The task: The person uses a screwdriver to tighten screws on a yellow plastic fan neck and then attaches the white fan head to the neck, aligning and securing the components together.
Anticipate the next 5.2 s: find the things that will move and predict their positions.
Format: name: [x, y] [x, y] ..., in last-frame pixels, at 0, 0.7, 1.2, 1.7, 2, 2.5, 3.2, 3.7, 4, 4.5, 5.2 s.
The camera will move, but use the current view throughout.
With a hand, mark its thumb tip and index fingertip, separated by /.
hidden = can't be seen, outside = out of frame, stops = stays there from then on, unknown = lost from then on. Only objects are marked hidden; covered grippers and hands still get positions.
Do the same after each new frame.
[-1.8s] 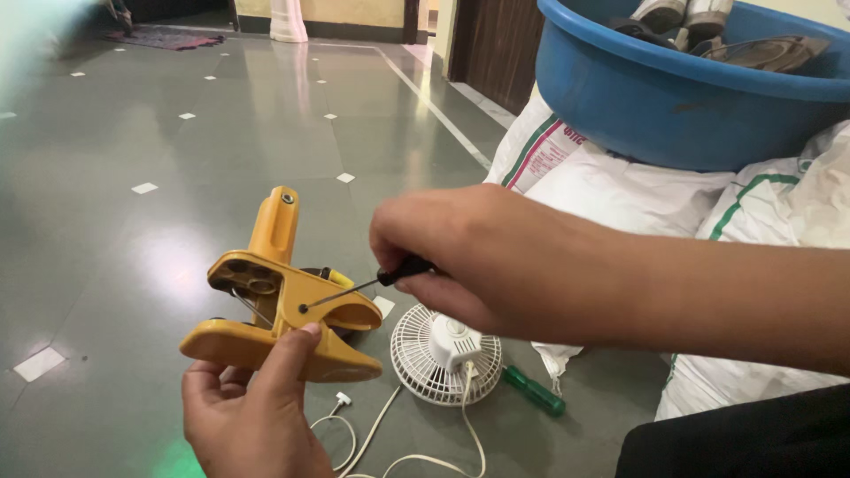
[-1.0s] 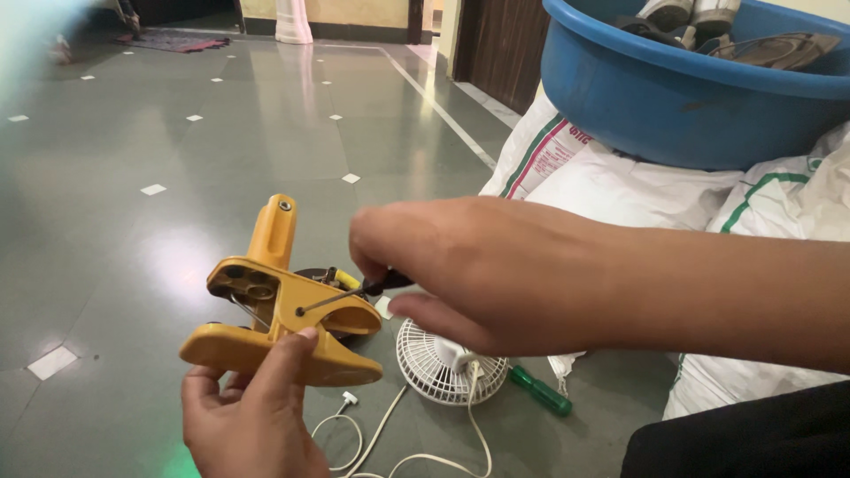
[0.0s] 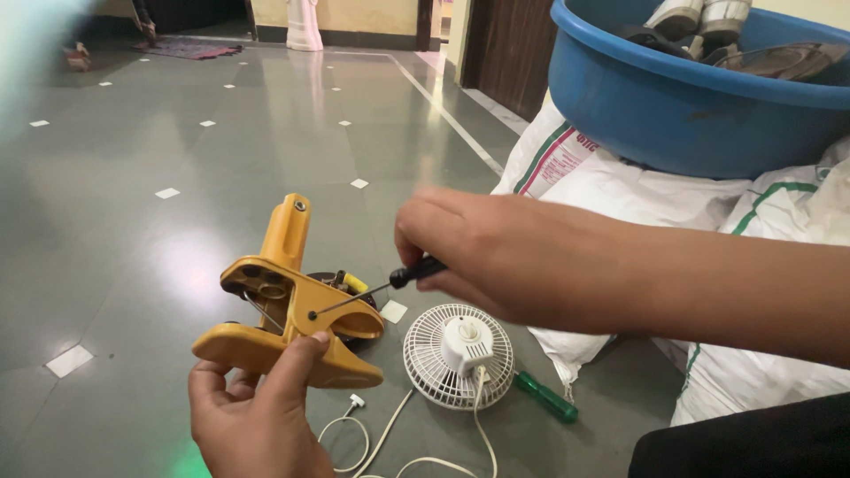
yellow plastic fan clamp: [290, 313] [289, 317] [288, 318] [290, 321] [292, 323] [288, 316] [275, 319] [275, 320] [275, 321] [285, 332] [282, 329]
black-handled screwdriver: [398, 279] [392, 286] [394, 289] [389, 282] [388, 284] [376, 276] [374, 284] [380, 288] [362, 305] [390, 295] [395, 295]
left hand: [316, 339]/[250, 330] [309, 335]/[248, 335] [308, 337]/[247, 335] [308, 336]/[245, 334] [306, 342]/[245, 340] [299, 338]/[245, 333] [288, 340]/[229, 342] [293, 342]/[229, 336] [286, 335]/[230, 333] [303, 344]/[243, 332] [295, 345]/[241, 329]
right hand: [422, 297]/[422, 255] [425, 310]/[422, 268] [420, 313]/[456, 278] [416, 297]/[428, 262] [401, 281]/[431, 269] [427, 286]/[407, 255] [429, 298]/[398, 268] [397, 293]/[426, 286] [409, 318]/[381, 292] [393, 317]/[422, 293] [396, 321]/[404, 289]

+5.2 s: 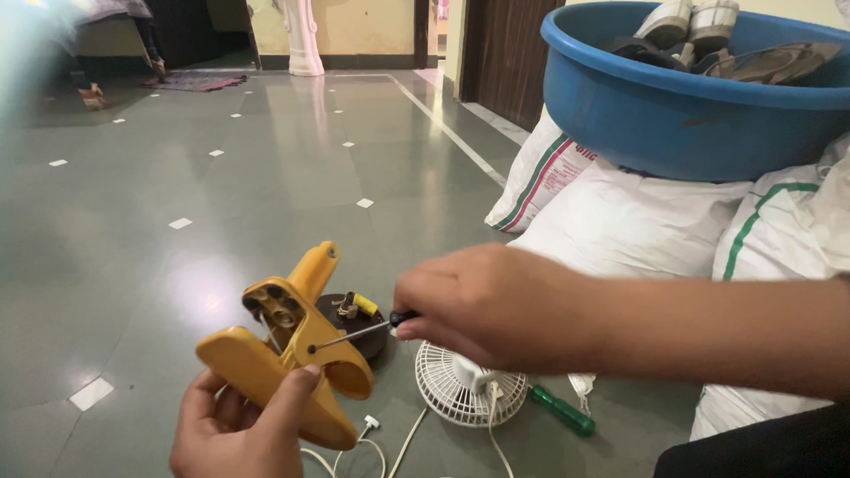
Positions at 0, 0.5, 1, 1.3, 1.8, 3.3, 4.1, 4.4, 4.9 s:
yellow plastic fan clamp: [290, 353] [291, 353] [305, 352] [309, 354] [306, 349] [296, 351] stops
black-handled screwdriver: [396, 320] [387, 329] [400, 333] [388, 323] [401, 321] [387, 317] [387, 315] [377, 321] [382, 324]
left hand: [303, 368]/[249, 354] [304, 366]/[252, 356] [324, 367]/[270, 351] [314, 360]/[273, 354] [317, 363]/[269, 349] [306, 361]/[253, 350] [291, 354]/[254, 349] [293, 355]/[250, 349] [298, 358]/[253, 348]
right hand: [397, 346]/[404, 314] [426, 347]/[411, 329] [401, 331]/[405, 324] [426, 327]/[405, 310] [388, 315]/[409, 331] [390, 309]/[417, 319] [391, 314]/[410, 313] [413, 325]/[397, 310] [388, 326]/[405, 321]

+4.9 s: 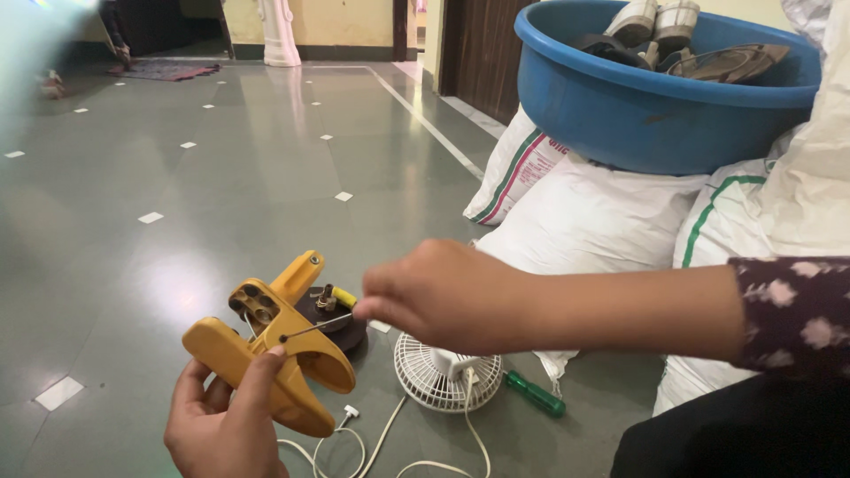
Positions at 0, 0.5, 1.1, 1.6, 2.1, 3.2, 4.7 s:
yellow plastic fan clamp: [268, 344] [279, 352] [278, 350] [281, 348] [289, 352] stops
black-handled screwdriver: [355, 315] [353, 310] [367, 304] [381, 313] [365, 309] [382, 321] [381, 317]
left hand: [273, 351]/[228, 343] [284, 350]/[241, 343] [283, 349]/[238, 341] [294, 352]/[241, 335] [296, 350]/[251, 335] [294, 349]/[252, 333] [303, 350]/[252, 341]
right hand: [360, 315]/[377, 311] [386, 313]/[369, 296] [391, 318]/[368, 291] [372, 311]/[379, 304] [384, 325]/[388, 306] [378, 351]/[385, 309] [376, 351]/[376, 308]

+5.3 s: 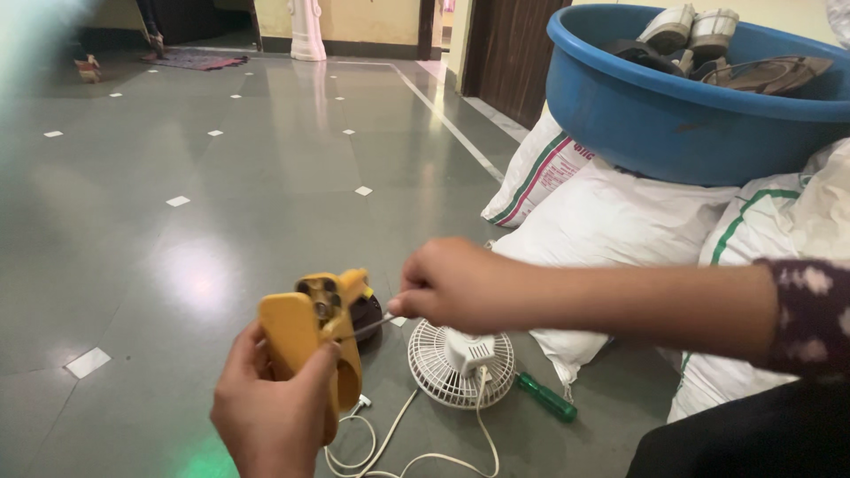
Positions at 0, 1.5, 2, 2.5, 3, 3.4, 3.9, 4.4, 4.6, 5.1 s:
yellow plastic fan clamp: [313, 345] [305, 335] [301, 331] [296, 337] [302, 334] [311, 338] stops
black-handled screwdriver: [393, 316] [383, 302] [389, 299] [383, 307] [392, 299] [385, 305] [402, 305] [391, 305] [403, 311] [395, 312]
left hand: [330, 345]/[274, 320] [316, 331]/[262, 317] [312, 332]/[259, 317] [309, 334]/[262, 325] [311, 331]/[261, 323] [319, 335]/[272, 320] [322, 333]/[280, 320] [323, 330]/[283, 315] [326, 331]/[274, 311] [319, 329]/[283, 319]
right hand: [400, 311]/[421, 314] [414, 311]/[393, 290] [396, 303]/[404, 304] [401, 324]/[402, 304] [402, 327]/[401, 293] [410, 313]/[396, 294] [404, 334]/[404, 294] [426, 316]/[403, 295] [416, 333]/[417, 310] [429, 323]/[409, 304]

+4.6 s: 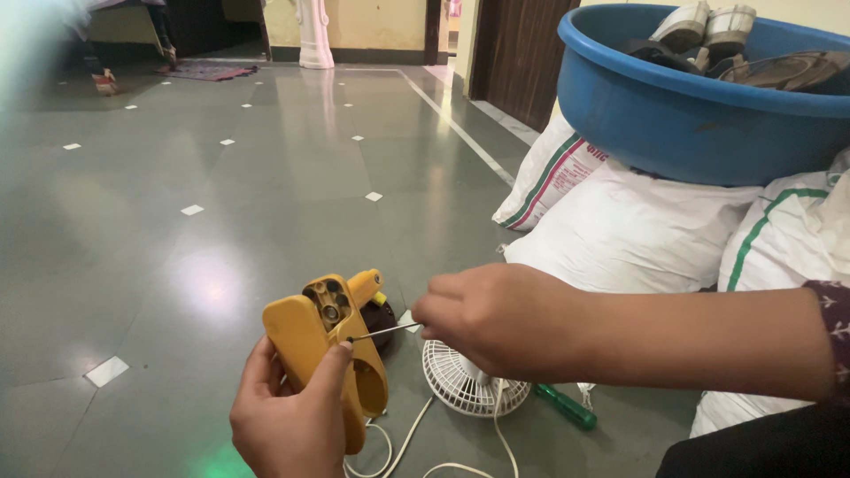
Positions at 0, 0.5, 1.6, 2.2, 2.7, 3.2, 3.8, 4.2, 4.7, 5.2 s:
yellow plastic fan clamp: [328, 349] [328, 351] [282, 321] [402, 202] [434, 212] [414, 189] [407, 226] [401, 190] [403, 233] [399, 178]
black-handled screwdriver: [418, 323] [412, 324] [391, 296] [511, 209] [587, 192] [550, 189] [545, 215] [538, 207] [536, 208] [539, 189]
left hand: [340, 342]/[287, 321] [333, 340]/[296, 329] [295, 320]/[237, 292] [394, 186]/[382, 171] [424, 193]/[415, 177] [415, 180]/[379, 150] [414, 211]/[379, 186] [417, 185]/[361, 145] [414, 211]/[382, 202] [418, 166]/[365, 119]
right hand: [433, 345]/[433, 321] [446, 335]/[425, 316] [430, 308]/[388, 276] [548, 237]/[544, 222] [613, 205]/[595, 179] [568, 194]/[550, 213] [573, 226]/[560, 194] [553, 202]/[546, 211] [571, 218]/[554, 190] [544, 191]/[541, 228]

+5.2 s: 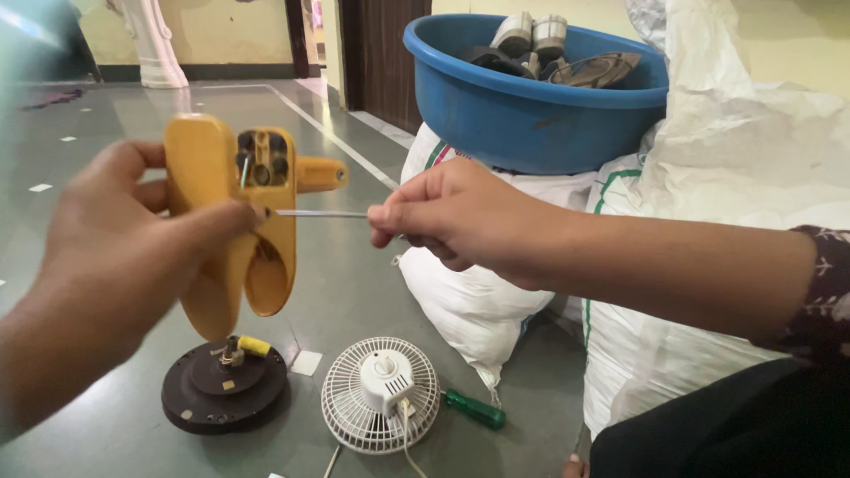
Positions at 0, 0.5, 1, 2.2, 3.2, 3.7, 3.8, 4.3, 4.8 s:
yellow plastic fan clamp: [239, 220] [252, 200] [246, 196] [270, 287] [270, 244] [258, 238] [250, 231] [255, 231] [260, 245]
black-handled screwdriver: [372, 215] [341, 182] [363, 169] [329, 195] [340, 169] [326, 196] [319, 196] [321, 216] [319, 255]
left hand: [251, 207]/[193, 164] [183, 120]/[285, 166] [168, 127]/[264, 201] [238, 159]/[303, 212] [208, 106]/[263, 170] [149, 107]/[242, 152] [136, 95]/[231, 142] [143, 132]/[251, 156] [189, 174]/[280, 159]
right hand: [374, 217]/[383, 250] [347, 178]/[360, 226] [360, 179]/[370, 217] [251, 338]/[314, 232] [251, 309]/[337, 197] [259, 320]/[333, 224] [263, 319]/[318, 223] [247, 362]/[314, 229] [256, 355]/[300, 265]

